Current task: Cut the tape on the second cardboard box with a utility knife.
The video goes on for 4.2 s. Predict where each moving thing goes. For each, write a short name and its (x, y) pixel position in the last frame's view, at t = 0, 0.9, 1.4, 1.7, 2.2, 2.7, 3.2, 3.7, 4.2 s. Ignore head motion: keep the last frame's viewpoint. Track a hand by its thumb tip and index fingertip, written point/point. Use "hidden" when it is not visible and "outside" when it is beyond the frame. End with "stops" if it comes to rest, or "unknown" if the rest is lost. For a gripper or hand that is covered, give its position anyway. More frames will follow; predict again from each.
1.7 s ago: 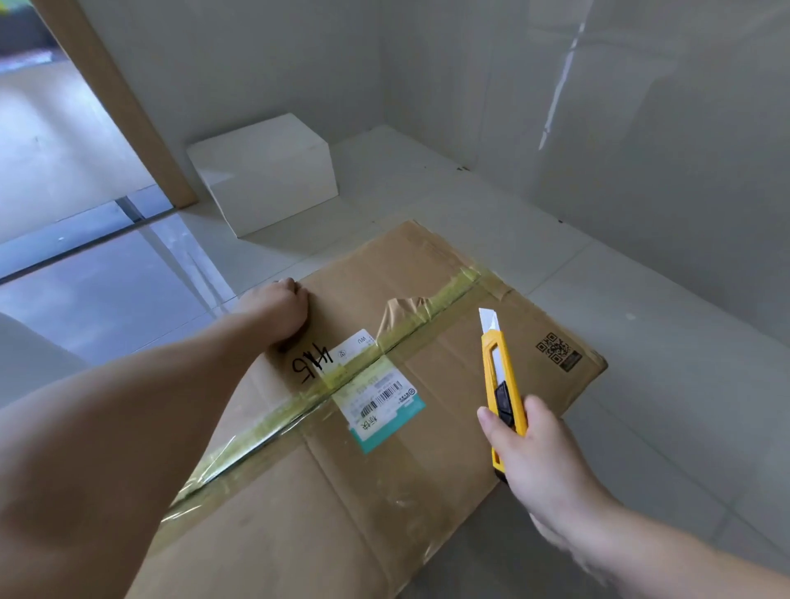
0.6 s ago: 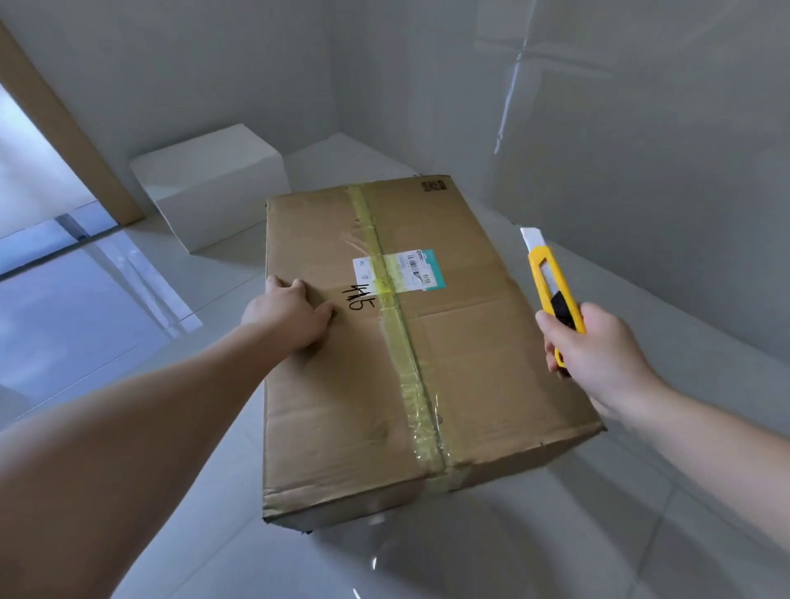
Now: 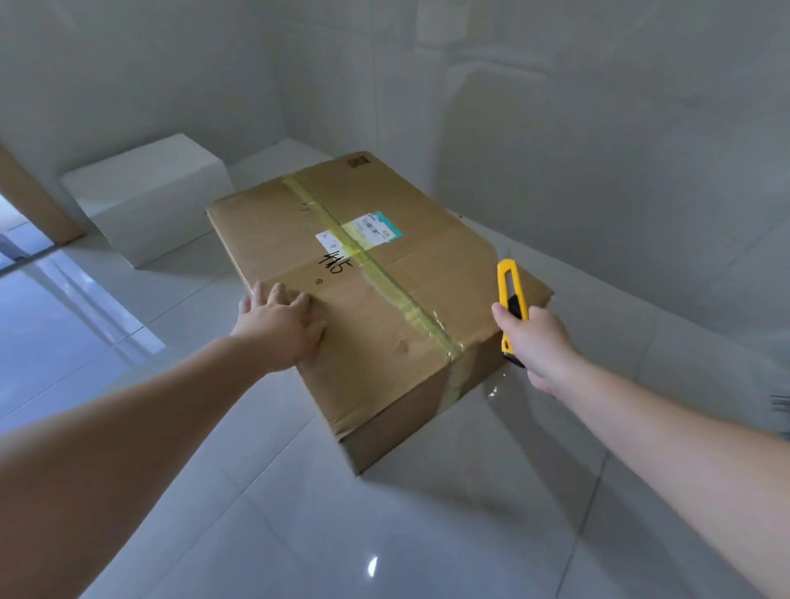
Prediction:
yellow utility knife: (512, 306) (544, 353) (510, 379) (507, 390) (492, 395) (480, 419) (476, 446) (511, 342) (479, 298)
left hand: (322, 322)/(309, 302) (418, 381)/(389, 376) (410, 362)/(382, 371) (400, 355)/(369, 358) (395, 349)/(365, 355) (419, 390)/(385, 378) (411, 356)/(380, 366) (427, 361)/(409, 375) (433, 363)/(401, 375)
right hand: (493, 298)/(502, 323) (541, 344)/(531, 357) (509, 375)/(497, 388) (505, 388)/(496, 403) (490, 391)/(484, 409) (474, 412)/(469, 429) (469, 438)/(465, 459) (506, 336)/(498, 353) (475, 296)/(471, 314)

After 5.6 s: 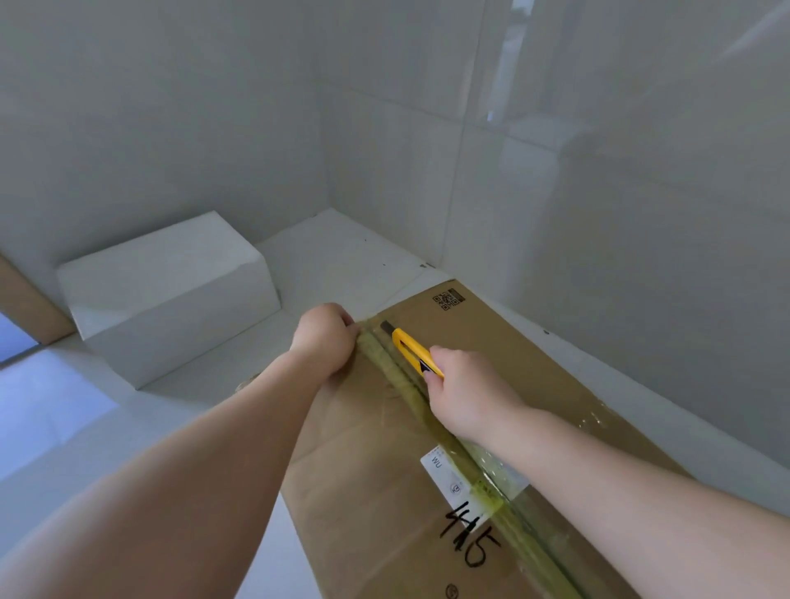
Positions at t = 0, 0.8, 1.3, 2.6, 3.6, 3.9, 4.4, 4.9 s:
yellow utility knife: (417, 354) (380, 337) (404, 364) (456, 429) (500, 482) (513, 499) (541, 533) (589, 589)
left hand: (352, 321)/(349, 327) (347, 322)/(350, 337) (351, 322)/(349, 336) (382, 382)/(413, 384) (418, 414)/(441, 430) (428, 427)/(448, 443) (438, 437)/(464, 452) (463, 464)/(493, 483)
right hand: (429, 369)/(441, 386) (396, 359)/(394, 357) (428, 388)/(421, 372) (488, 460)/(476, 435) (535, 518)/(513, 455) (548, 538)/(527, 482) (577, 572)/(559, 533) outside

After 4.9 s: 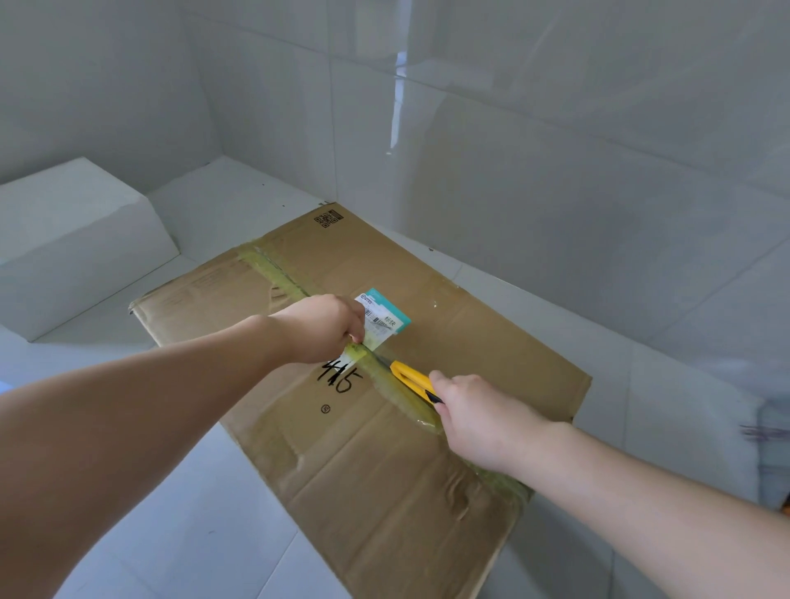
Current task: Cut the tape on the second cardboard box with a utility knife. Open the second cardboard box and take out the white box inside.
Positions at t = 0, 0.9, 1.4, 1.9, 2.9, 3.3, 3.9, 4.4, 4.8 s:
yellow utility knife: (416, 382) (478, 436) (519, 471) (566, 512) (579, 388) (556, 366) (620, 333) (592, 366) (571, 350)
left hand: (334, 327)/(361, 341) (392, 375)/(413, 390) (411, 392)/(424, 412) (459, 431)/(472, 452) (646, 379)/(596, 409) (583, 349)/(550, 383) (578, 290)/(563, 304) (596, 333)/(582, 323) (563, 316)/(552, 319)
right hand: (439, 400)/(433, 388) (510, 455)/(495, 437) (554, 493)/(532, 457) (608, 543)/(584, 509) (625, 394)/(676, 417) (610, 370)/(577, 367) (654, 352)/(641, 324) (607, 375)/(607, 370) (573, 344)/(580, 343)

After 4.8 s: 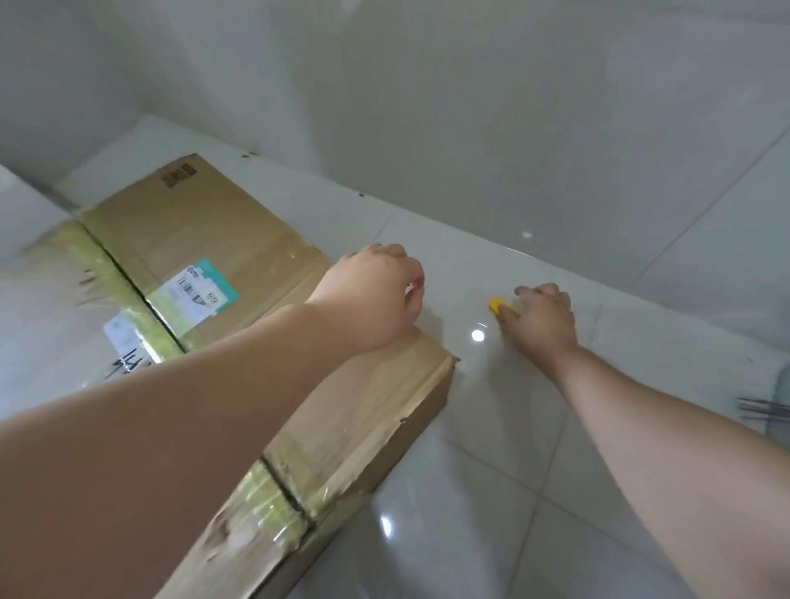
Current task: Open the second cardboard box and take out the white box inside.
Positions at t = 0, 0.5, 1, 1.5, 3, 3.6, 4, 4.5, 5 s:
yellow utility knife: (500, 309) (437, 374) (437, 374) (437, 374) (437, 374) (437, 374) (437, 374) (437, 374) hidden
brown cardboard box: (204, 364) (204, 364) (182, 401) (212, 405) (250, 397) (195, 431) (213, 445) (217, 422) (241, 378)
left hand: (419, 278)/(419, 281) (223, 351)/(203, 375) (49, 329)/outside (26, 496)/(5, 489) (122, 383)/(111, 377) outside (16, 317)/outside (25, 313)/outside outside
right hand: (502, 302)/(518, 298) (252, 312)/(254, 305) (137, 336)/(143, 338) (100, 430)/(132, 410) (206, 364)/(236, 316) (103, 350)/(163, 360) outside/(315, 454) (334, 556)/(345, 517) (20, 340)/(85, 305)

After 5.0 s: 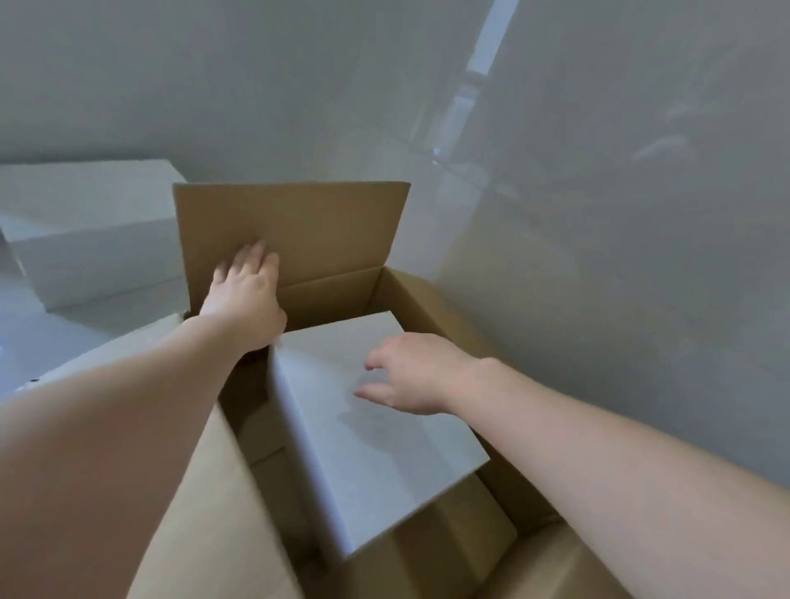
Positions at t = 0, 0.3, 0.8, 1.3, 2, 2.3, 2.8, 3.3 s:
brown cardboard box: (370, 457) (362, 444) (340, 315) stops
white box: (374, 432) (374, 432) (374, 432) (396, 415) (386, 403) (408, 271) (168, 11) (76, 93)
left hand: (271, 303)/(270, 245) (223, 317)/(216, 261) (282, 342)/(247, 309) (347, 411)/(292, 404) (342, 388)/(327, 394) (358, 247)/(335, 261) outside/(149, 18) (92, 50)/(105, 75)
right hand: (354, 385)/(370, 369) (307, 340)/(327, 329) (380, 381)/(390, 344) (426, 396)/(441, 356) (407, 378)/(395, 374) (438, 252)/(420, 258) (204, 3)/(247, 54) (105, 102)/(127, 121)

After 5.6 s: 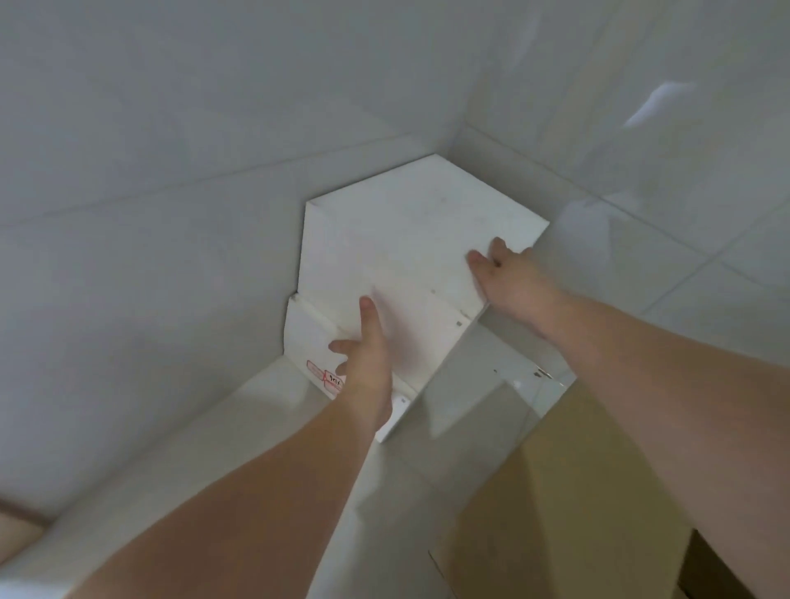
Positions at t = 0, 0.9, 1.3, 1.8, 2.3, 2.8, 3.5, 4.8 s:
brown cardboard box: (605, 531) (605, 531) (605, 531) (605, 531) (605, 531) (605, 531) outside outside
white box: (401, 259) (428, 237) (426, 234) (434, 232) (434, 232) (434, 232) (434, 232) hidden
white box: (327, 358) (408, 348) (408, 348) (408, 348) (408, 348) (408, 348) (408, 348) hidden
left hand: (366, 282)/(342, 337) (431, 224)/(421, 281) (450, 244)/(435, 285) (440, 252)/(388, 216) (766, 453)/(736, 383) outside outside unknown
right hand: (468, 255)/(489, 263) (505, 277)/(446, 301) (477, 271)/(439, 300) (481, 271)/(498, 242) outside outside outside unknown

